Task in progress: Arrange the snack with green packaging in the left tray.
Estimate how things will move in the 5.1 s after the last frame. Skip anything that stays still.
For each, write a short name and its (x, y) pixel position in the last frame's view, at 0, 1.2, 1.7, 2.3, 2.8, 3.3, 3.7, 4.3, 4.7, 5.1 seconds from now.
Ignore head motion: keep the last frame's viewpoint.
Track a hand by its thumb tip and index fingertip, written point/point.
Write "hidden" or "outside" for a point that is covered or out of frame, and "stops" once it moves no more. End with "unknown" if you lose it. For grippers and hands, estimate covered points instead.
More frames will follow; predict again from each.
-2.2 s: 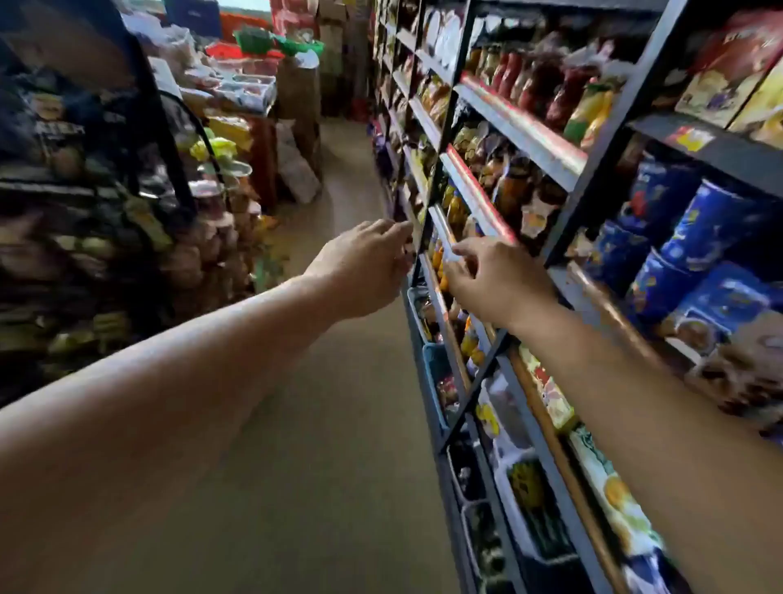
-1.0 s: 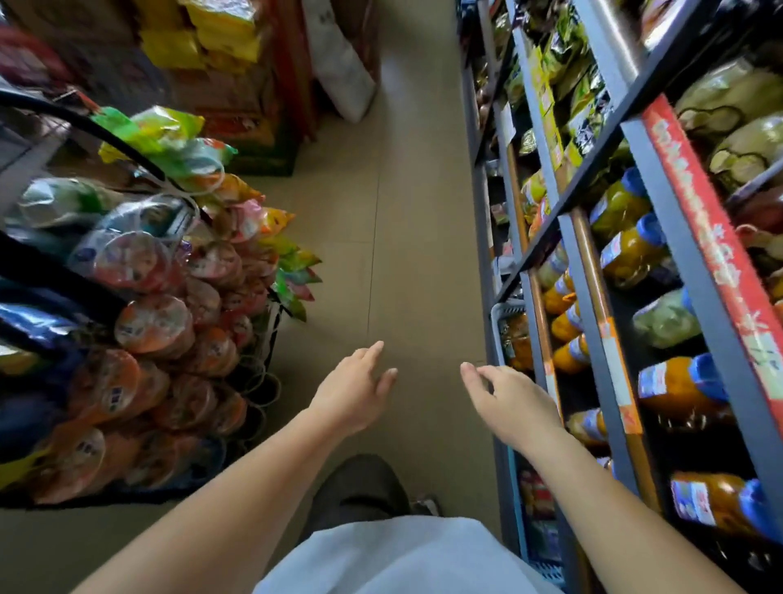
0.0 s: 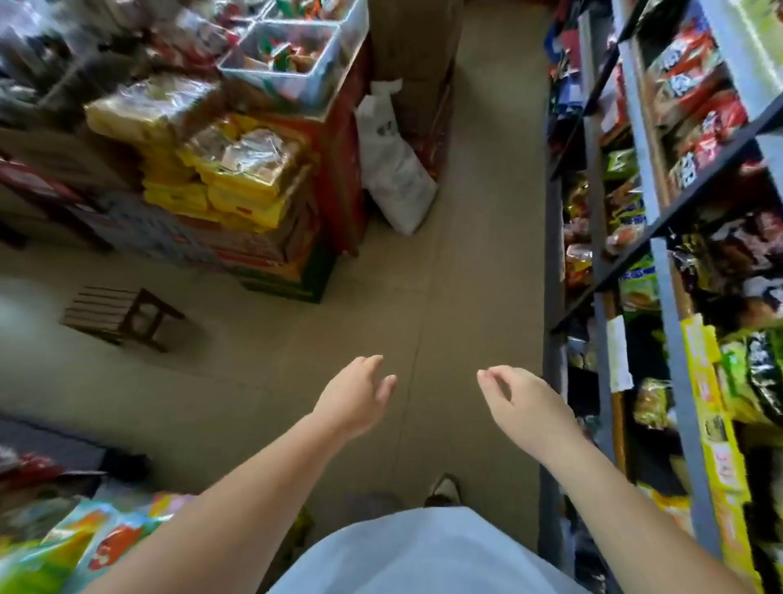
orange-wrapped cracker pack: hidden (278, 55) (278, 55) (278, 55) (277, 50) (279, 42) (303, 12) outside stops
orange-wrapped cracker pack: hidden hidden hidden (296, 57) (296, 57) (296, 57) (291, 48) (288, 4) outside outside
orange-wrapped cracker pack: hidden hidden hidden hidden hidden hidden hidden (305, 8) (290, 27) (290, 28)
left hand: (392, 374)/(377, 354) (372, 11)/(362, 6) outside (325, 8)/(314, 17) (279, 46)/(263, 45) (285, 51)/(273, 53) (299, 37)/(287, 44) (288, 4)/(271, 3) (293, 32)/(287, 34) (295, 40)/(284, 38)
right hand: (484, 369)/(486, 369) (396, 9)/(398, 16) outside outside (281, 24)/(270, 28) (280, 27)/(267, 27) (300, 4)/(298, 7) outside outside outside

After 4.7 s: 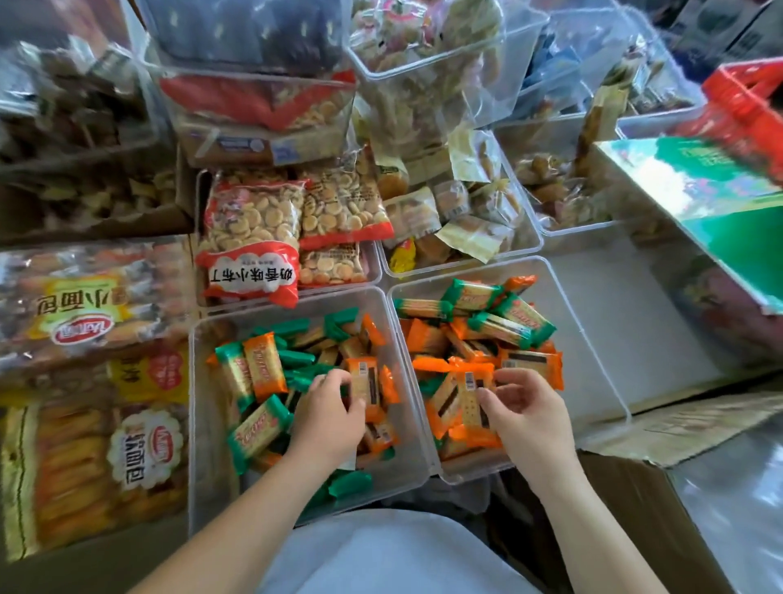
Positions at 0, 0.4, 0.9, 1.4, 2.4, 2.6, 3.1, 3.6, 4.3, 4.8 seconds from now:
orange-wrapped cracker pack: (472, 402) (529, 418) hidden hidden hidden hidden hidden hidden hidden hidden
orange-wrapped cracker pack: (363, 387) (363, 386) (461, 377) (530, 388) hidden hidden hidden hidden hidden hidden
orange-wrapped cracker pack: hidden (378, 434) (379, 438) (424, 366) (466, 397) (466, 397) (466, 397) hidden hidden hidden
orange-wrapped cracker pack: hidden hidden hidden hidden (344, 404) (352, 382) (475, 352) (513, 376) hidden hidden
orange-wrapped cracker pack: (264, 365) (264, 365) (264, 365) (264, 365) (264, 365) (262, 356) (386, 348) (472, 356) stops
orange-wrapped cracker pack: (366, 334) (366, 334) (366, 334) (366, 334) (366, 334) (366, 334) (366, 334) (366, 334) (357, 335) (355, 351)
left hand: (362, 394)/(359, 379) (368, 391)/(353, 374) (388, 406)/(380, 358) (437, 385)/(412, 326) (275, 422)/(277, 398) (283, 367)/(263, 354) (393, 348)/(379, 338) (361, 371)/(361, 358) (312, 381)/(313, 363) (302, 381)/(305, 365)
right hand: (480, 384)/(493, 371) (440, 394)/(440, 379) (461, 373)/(474, 357) (424, 405)/(432, 357) (334, 407)/(346, 385) (340, 388)/(353, 358) (466, 351)/(486, 326) (411, 380)/(407, 363) (349, 351)/(361, 328) (352, 358)/(352, 342)

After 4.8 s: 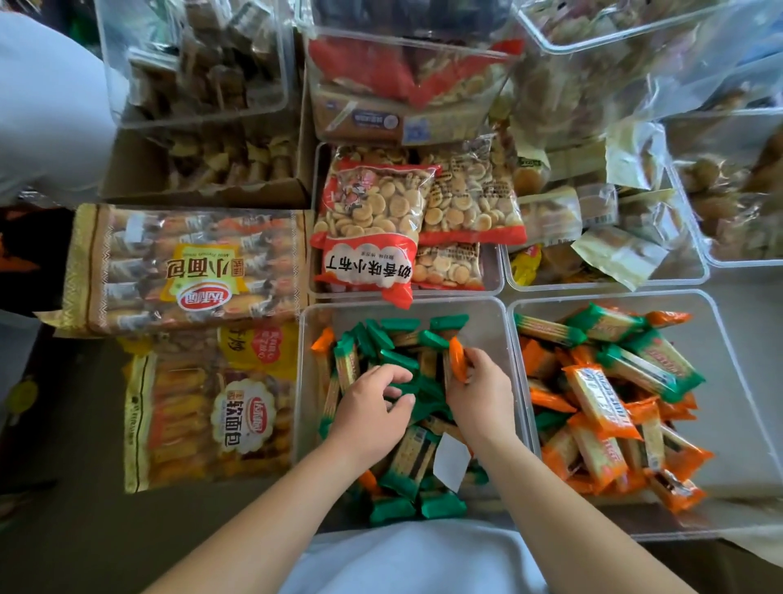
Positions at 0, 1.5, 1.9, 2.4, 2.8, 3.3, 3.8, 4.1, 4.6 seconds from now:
orange-wrapped cracker pack: (458, 361) (648, 467) (646, 496) (646, 496) (646, 496) (646, 496) hidden hidden hidden
green-wrapped cracker pack: (549, 329) (549, 329) (564, 336) (588, 334) (577, 375) (405, 375) hidden hidden hidden
green-wrapped cracker packs: (644, 369) (644, 369) (645, 368) (626, 361) (645, 366) (465, 373) (470, 430) stops
green-wrapped cracker pack: (607, 325) (607, 325) (607, 325) (607, 325) (607, 325) (607, 325) (607, 325) (604, 339) (468, 366)
left hand: (407, 390)/(412, 372) (607, 443)/(606, 410) (572, 349)/(577, 315) (593, 337)/(590, 312) (584, 364)/(587, 352) (413, 370)/(397, 359) (557, 349)/(556, 321) (594, 348)/(593, 316) (477, 379)/(467, 363)
right hand: (456, 370)/(457, 352) (681, 465)/(666, 443) (669, 391)/(694, 359) (636, 376)/(669, 358) (657, 391)/(695, 354) (469, 402)/(501, 344) (607, 399)/(607, 382) (670, 442)/(670, 426) (594, 450)/(593, 432)

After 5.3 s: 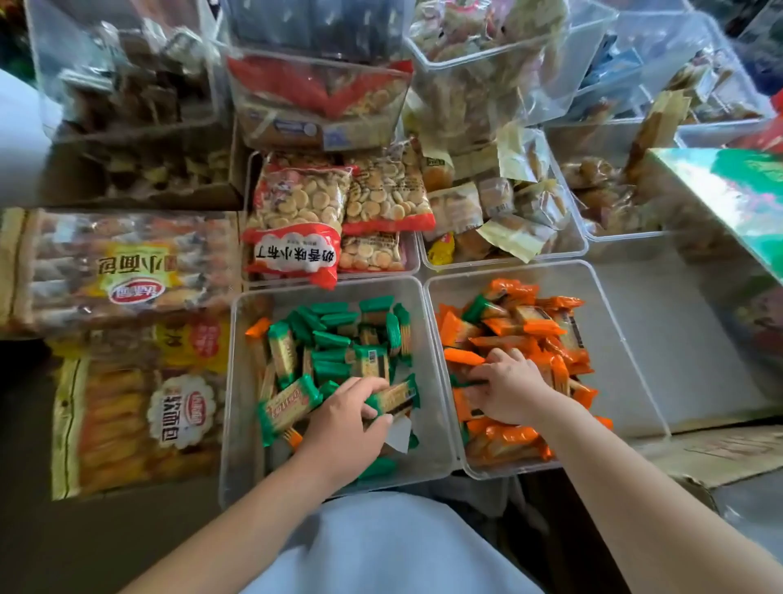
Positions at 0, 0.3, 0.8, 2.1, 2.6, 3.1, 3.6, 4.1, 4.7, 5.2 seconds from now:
orange-wrapped cracker pack: (290, 437) (290, 437) (290, 437) (290, 437) (290, 437) (290, 437) (290, 436) (290, 430) (378, 380) (358, 346)
green-wrapped cracker pack: (289, 407) (289, 407) (289, 407) (289, 407) (289, 407) (312, 400) hidden hidden hidden hidden
white paper label: (398, 434) (398, 434) (398, 434) (373, 440) (375, 443) (375, 441) hidden hidden hidden hidden
left hand: (387, 410)/(389, 378) (398, 414)/(403, 386) (411, 415)/(415, 387) (313, 464)/(317, 445) (323, 454)/(327, 447) (316, 410)/(302, 371) (260, 442)/(262, 424) (255, 455)/(253, 439) (337, 450)/(326, 420) (289, 355)/(286, 337)
right hand: (464, 386)/(460, 373) (503, 393)/(483, 390) (507, 393)/(499, 395) (372, 446)/(368, 439) (379, 449)/(375, 435) (376, 417)/(370, 401) (329, 431)/(321, 421) (296, 448)/(306, 420) (381, 404)/(394, 362) (354, 363)/(376, 331)

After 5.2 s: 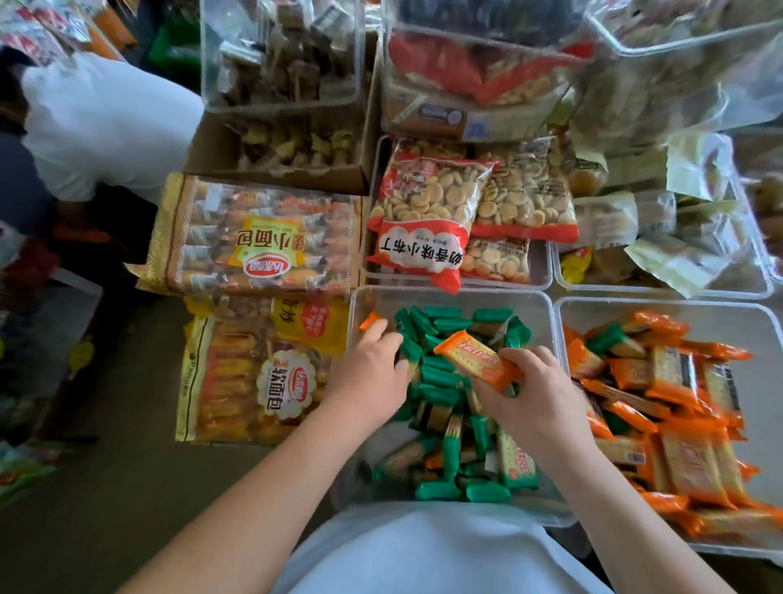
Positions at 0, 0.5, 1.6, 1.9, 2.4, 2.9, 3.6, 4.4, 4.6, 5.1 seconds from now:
orange-wrapped cracker pack: (477, 360) (479, 361) (743, 473) hidden hidden hidden hidden hidden hidden hidden
orange-wrapped cracker pack: (369, 325) (381, 340) (677, 362) stops
left hand: (407, 356)/(402, 335) (374, 356)/(382, 353) (565, 444)/(567, 421) (444, 453)/(444, 434) (446, 391)/(434, 316) (434, 438)/(435, 380) (416, 417)/(414, 377) (473, 401)/(469, 347) (437, 371)/(450, 348) (413, 426)/(414, 381)
right hand: (477, 379)/(501, 347) (476, 380)/(502, 347) (714, 459)/(719, 431) (562, 467)/(546, 442) (462, 417)/(480, 357) (482, 382)/(475, 356) (493, 395)/(478, 373) (486, 406)/(515, 371) (464, 406)/(505, 372) (440, 443)/(471, 389)

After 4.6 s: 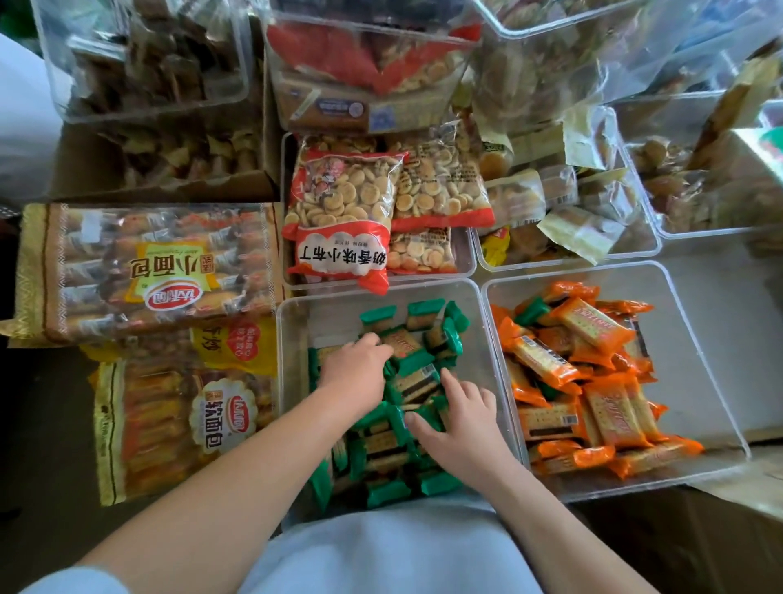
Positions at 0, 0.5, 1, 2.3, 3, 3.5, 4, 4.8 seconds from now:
orange-wrapped cracker pack: hidden hidden (403, 460) (418, 414) (549, 420) (537, 412) stops
left hand: (380, 375)/(390, 348) (362, 438)/(358, 390) (344, 362)/(340, 332) (395, 418)/(409, 403) (415, 465)/(402, 423) (347, 436)/(348, 414) (325, 445)/(324, 418) (353, 485)/(342, 462)
right hand: (408, 409)/(445, 365) (392, 448)/(416, 386) (415, 362)/(417, 359) (441, 428)/(441, 393) (568, 432)/(574, 403) (423, 487)/(422, 443) (385, 433)/(381, 409) (408, 431)/(402, 393)

